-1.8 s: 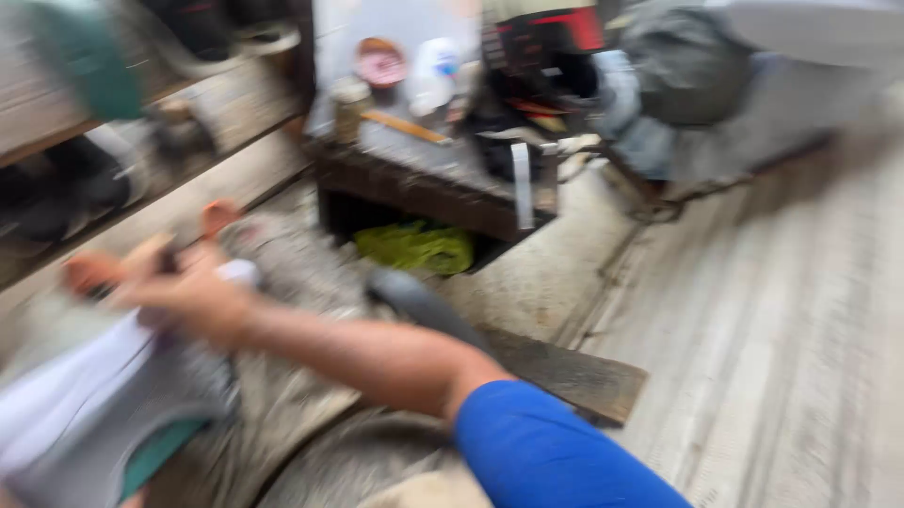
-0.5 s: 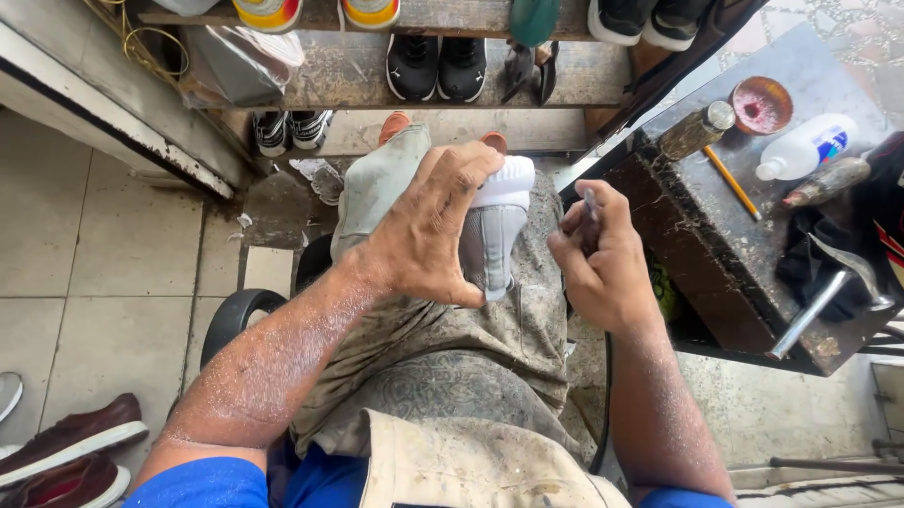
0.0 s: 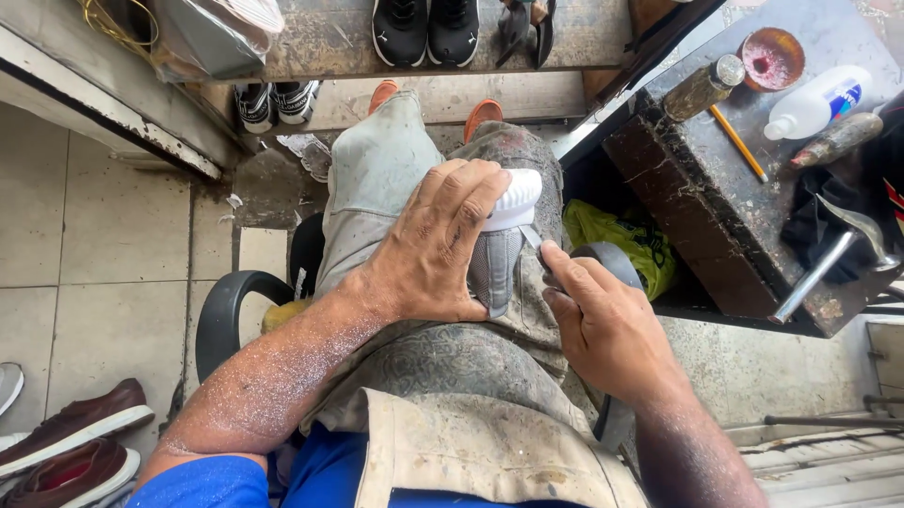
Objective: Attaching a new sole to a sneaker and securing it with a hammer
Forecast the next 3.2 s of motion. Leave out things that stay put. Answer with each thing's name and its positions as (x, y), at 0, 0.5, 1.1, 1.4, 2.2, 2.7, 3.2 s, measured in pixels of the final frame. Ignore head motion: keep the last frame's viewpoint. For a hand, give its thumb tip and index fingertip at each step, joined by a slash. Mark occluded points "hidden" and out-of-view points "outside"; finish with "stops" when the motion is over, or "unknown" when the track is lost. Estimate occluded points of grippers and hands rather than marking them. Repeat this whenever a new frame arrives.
grey sneaker with white sole: (503, 233) (499, 235) (485, 229) (482, 225) (486, 232) (484, 207) (466, 209)
knife with dark red handle: (545, 257) (522, 274) (566, 249) (533, 275) (506, 264) (575, 246) (604, 149)
left hand: (497, 296)/(504, 178) (515, 268)/(502, 176) (491, 287)/(494, 182) (498, 290)/(477, 168) (487, 281)/(498, 173) (480, 283)/(485, 156) (477, 279)/(467, 146)
right hand: (552, 292)/(547, 243) (513, 293)/(517, 246) (549, 267)/(554, 226) (533, 285)/(538, 243) (500, 267)/(505, 234) (545, 273)/(540, 245) (572, 132)/(571, 151)

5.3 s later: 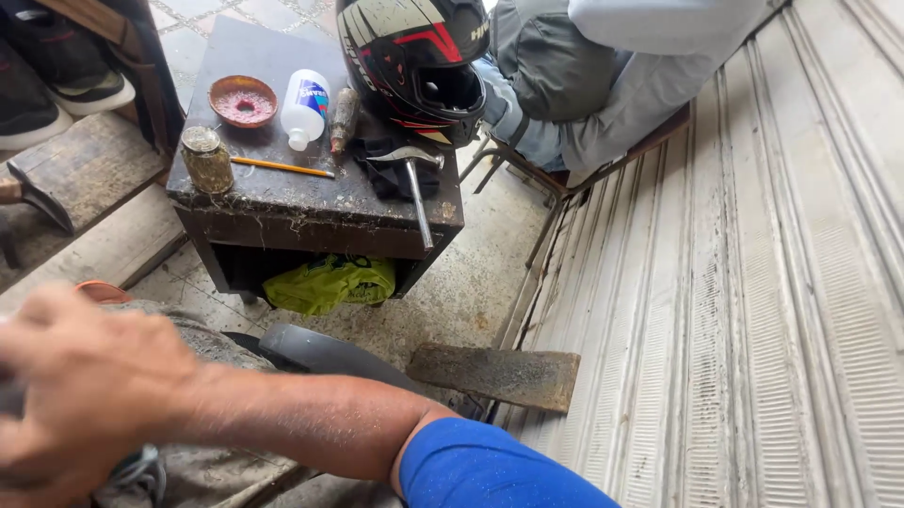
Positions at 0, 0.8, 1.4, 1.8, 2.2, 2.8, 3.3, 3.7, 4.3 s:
grey sneaker with white sole: (85, 459) (125, 387) (89, 406) (72, 430) (56, 439) (56, 444) (47, 446) (41, 446) (41, 453)
knife with dark red handle: hidden (202, 278) (195, 321) (170, 369) (135, 396) (126, 407) (102, 422) (67, 447) (58, 467)
right hand: (7, 449)/(17, 402) (167, 300)/(184, 307) (220, 353)/(168, 311) (196, 385)/(161, 358) (177, 406)/(136, 391) (167, 406)/(126, 401) (147, 416)/(89, 415) (131, 444)/(72, 445) (109, 476)/(50, 464)

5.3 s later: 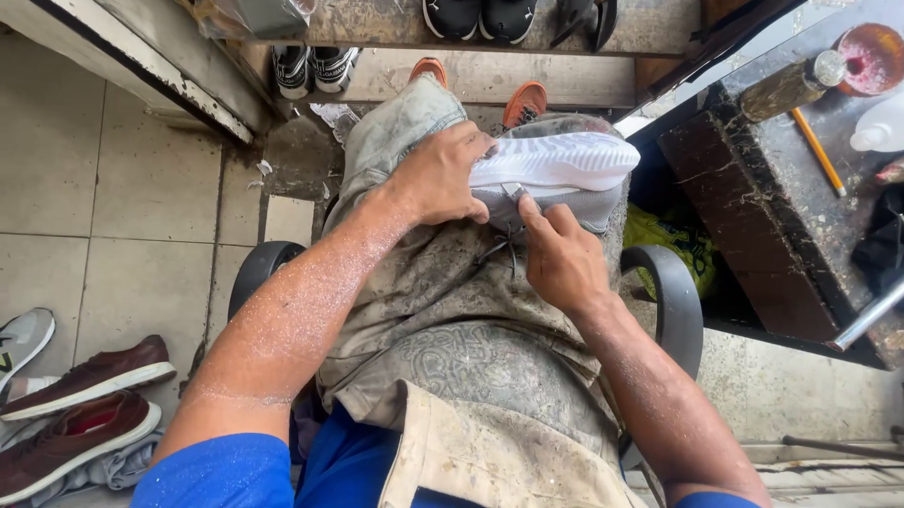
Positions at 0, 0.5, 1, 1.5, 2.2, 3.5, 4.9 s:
grey sneaker with white sole: (511, 178) (516, 177) (522, 179) (530, 175) (526, 177) (506, 173) (514, 167)
knife with dark red handle: (521, 202) (516, 211) (496, 194) (522, 218) (574, 201) (591, 190) (609, 191)
left hand: (490, 225)/(491, 150) (480, 214)/(492, 149) (483, 216)/(490, 154) (495, 215)/(504, 162) (493, 216)/(496, 169) (579, 249)/(559, 133) (560, 236)/(575, 117)
right hand: (531, 231)/(519, 200) (518, 230)/(518, 194) (498, 243)/(498, 194) (529, 245)/(530, 205) (585, 235)/(574, 198) (607, 212)/(599, 190) (611, 222)/(607, 195)

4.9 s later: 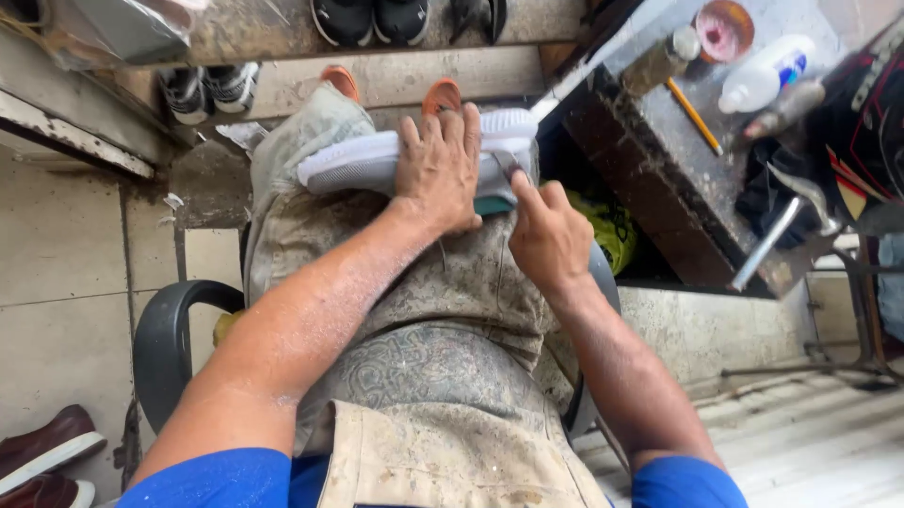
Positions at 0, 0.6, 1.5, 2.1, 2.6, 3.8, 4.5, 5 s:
grey sneaker with white sole: (417, 159) (408, 156) (408, 158) (401, 163) (395, 169) (429, 180) (442, 179) (424, 179)
knife with dark red handle: (511, 171) (508, 177) (506, 183) (541, 139) (553, 138) (665, 136) (726, 139) (728, 155)
left hand: (476, 221)/(465, 102) (474, 217)/(463, 103) (469, 222)/(463, 114) (460, 221)/(462, 127) (458, 221)/(459, 130) (415, 227)/(418, 138) (404, 231)/(417, 156) (434, 159)/(488, 1)
right hand: (519, 200)/(511, 175) (511, 197)/(515, 167) (509, 205)/(513, 175) (536, 131)/(547, 109) (526, 128)/(524, 149) (613, 161)/(656, 127) (761, 158)/(771, 129) outside

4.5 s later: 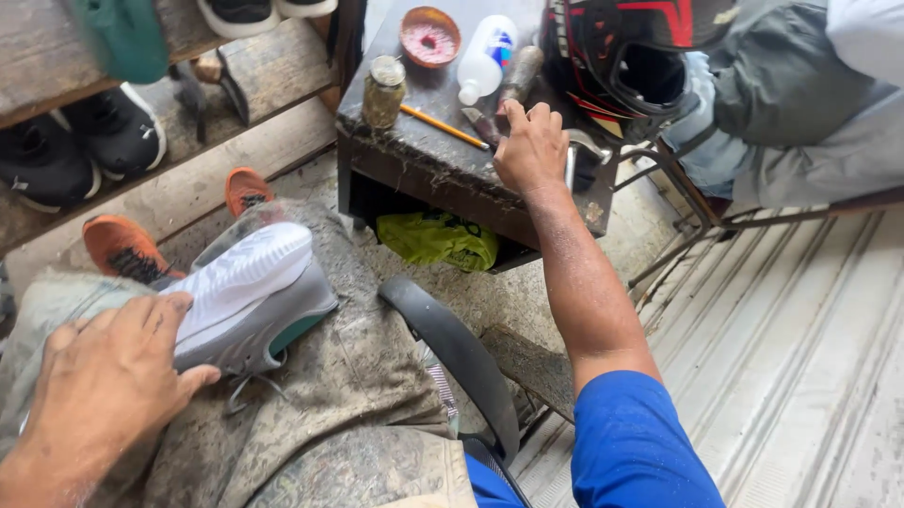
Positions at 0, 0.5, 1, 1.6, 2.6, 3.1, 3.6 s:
grey sneaker with white sole: (226, 310) (193, 330) (193, 330) (193, 330) (193, 330) (236, 298) (212, 296)
left hand: (212, 384)/(179, 306) (139, 343)/(94, 161) outside (227, 288)/(245, 210) unknown
right hand: (517, 134)/(510, 106) (578, 105)/(572, 39) (366, 340)/(301, 296) (566, 221)/(606, 129) (374, 129)/(302, 37) (556, 199)/(566, 186) (577, 188)/(582, 170)

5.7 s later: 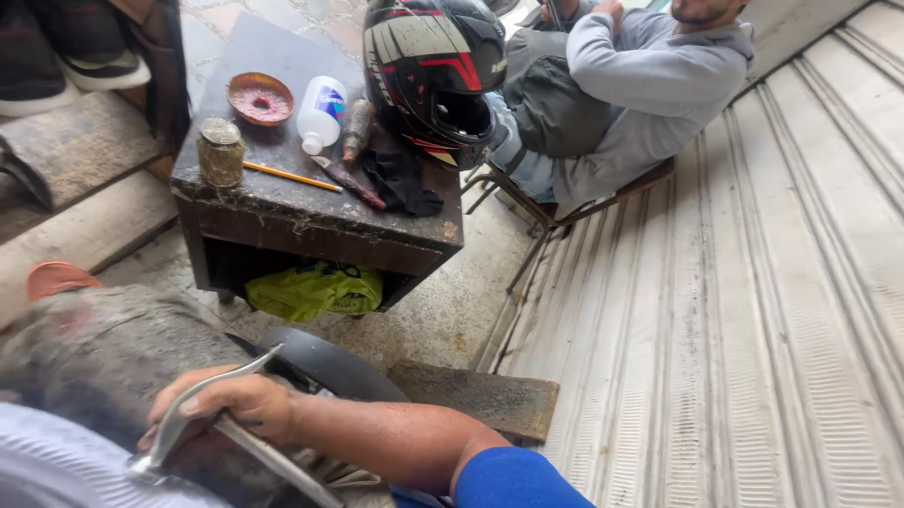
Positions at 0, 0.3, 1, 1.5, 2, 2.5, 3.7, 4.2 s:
grey sneaker with white sole: hidden (114, 484) outside outside outside outside outside outside
steel cobbler's hammer: (226, 421) (210, 430) (201, 440) (177, 433) (139, 466) (176, 443) (106, 348) (22, 326)
right hand: (201, 402)/(164, 411) (174, 446)/(138, 461) (174, 426)/(144, 426) (154, 418)/(133, 413) (89, 479)/(76, 453) (147, 446)/(113, 440) (44, 340)/(30, 338) outside

